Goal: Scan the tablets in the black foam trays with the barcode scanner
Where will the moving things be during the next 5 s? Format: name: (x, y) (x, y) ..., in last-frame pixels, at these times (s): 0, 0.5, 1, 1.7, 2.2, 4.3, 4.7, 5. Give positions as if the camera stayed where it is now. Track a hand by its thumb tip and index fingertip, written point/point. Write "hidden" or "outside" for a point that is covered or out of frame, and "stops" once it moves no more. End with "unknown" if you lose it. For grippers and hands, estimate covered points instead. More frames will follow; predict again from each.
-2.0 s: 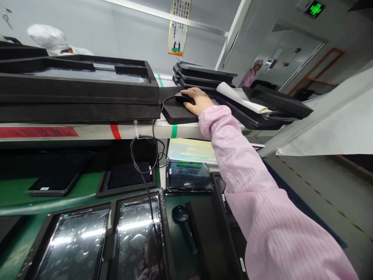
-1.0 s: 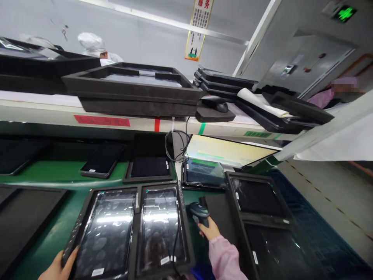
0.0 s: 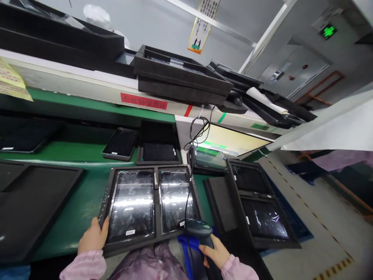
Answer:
handheld barcode scanner: (200, 233) (200, 230) (198, 230) (154, 237) (150, 239) (164, 254) (163, 256) (162, 258)
black foam tray stack with dark tablets: (153, 205) (154, 204) (154, 205) (152, 201) (150, 201) (157, 196) stops
left hand: (107, 215)/(102, 224) (107, 215)/(103, 224) (108, 216)/(103, 224) (106, 216)/(102, 221) (106, 216)/(102, 221) (165, 219)/(156, 219) stops
right hand: (199, 245)/(201, 237) (201, 244)/(200, 232) (198, 245)/(197, 234) (154, 249)/(156, 240) (147, 247)/(151, 241) (156, 249)/(156, 243) (154, 251)/(155, 243) (152, 251)/(155, 244)

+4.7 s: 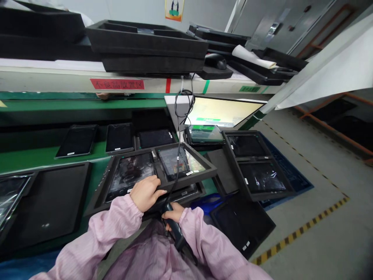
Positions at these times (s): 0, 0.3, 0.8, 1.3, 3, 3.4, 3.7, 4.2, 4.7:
handheld barcode scanner: (171, 218) (170, 220) (172, 220) (170, 220) (216, 198) (227, 211) (214, 206) (201, 203) (200, 200)
left hand: (165, 189)/(158, 191) (166, 189)/(158, 192) (166, 189)/(158, 191) (166, 190)/(157, 191) (111, 211)/(111, 210) (106, 200)/(105, 202) (104, 197)/(105, 199) stops
right hand: (164, 217)/(164, 211) (162, 217)/(164, 212) (163, 217)/(164, 212) (162, 217)/(162, 213) (218, 208)/(212, 199) (231, 220)/(220, 207) (215, 212)/(211, 210) (200, 208)/(200, 206) (198, 207)/(198, 204)

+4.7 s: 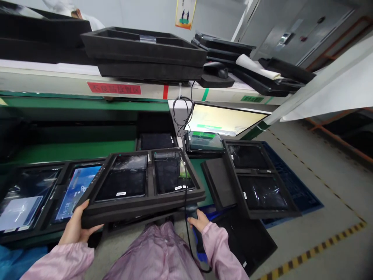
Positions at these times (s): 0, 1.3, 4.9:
handheld barcode scanner: (191, 212) (161, 226) (192, 184)
right hand: (188, 220)/(189, 216) (163, 239)/(162, 235) (195, 189)/(189, 181)

